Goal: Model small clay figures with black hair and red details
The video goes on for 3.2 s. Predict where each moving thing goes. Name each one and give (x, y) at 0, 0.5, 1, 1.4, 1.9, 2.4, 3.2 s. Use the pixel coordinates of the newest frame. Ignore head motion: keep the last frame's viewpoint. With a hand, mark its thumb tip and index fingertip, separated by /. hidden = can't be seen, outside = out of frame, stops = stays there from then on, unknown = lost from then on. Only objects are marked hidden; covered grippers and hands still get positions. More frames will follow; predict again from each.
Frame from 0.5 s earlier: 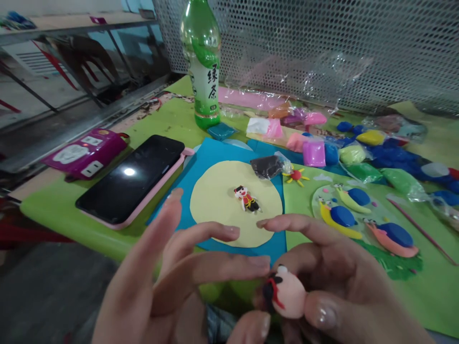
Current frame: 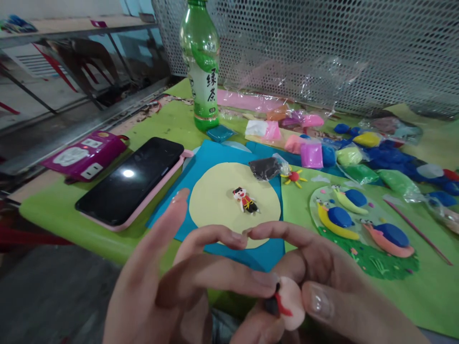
clay head with black hair: (285, 302) (281, 297) (281, 282) (291, 284) (274, 262) (275, 261) (273, 245)
right hand: (296, 282)/(248, 244) (280, 263)/(234, 244) (266, 237)/(236, 245) (267, 232)/(233, 256) (272, 232)/(276, 274) (271, 236)/(268, 266) (270, 226)/(275, 262)

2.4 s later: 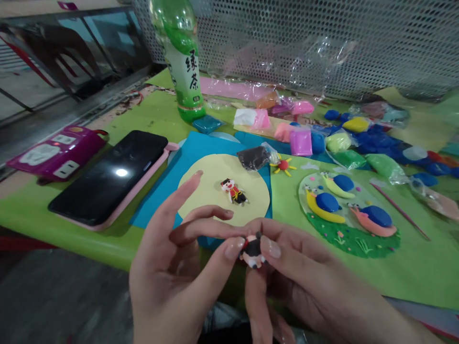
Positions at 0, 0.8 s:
clay head with black hair: (252, 250) (253, 235)
left hand: (235, 230)/(195, 180) (226, 225)/(192, 175)
right hand: (251, 225)/(246, 257) (250, 216)/(254, 251)

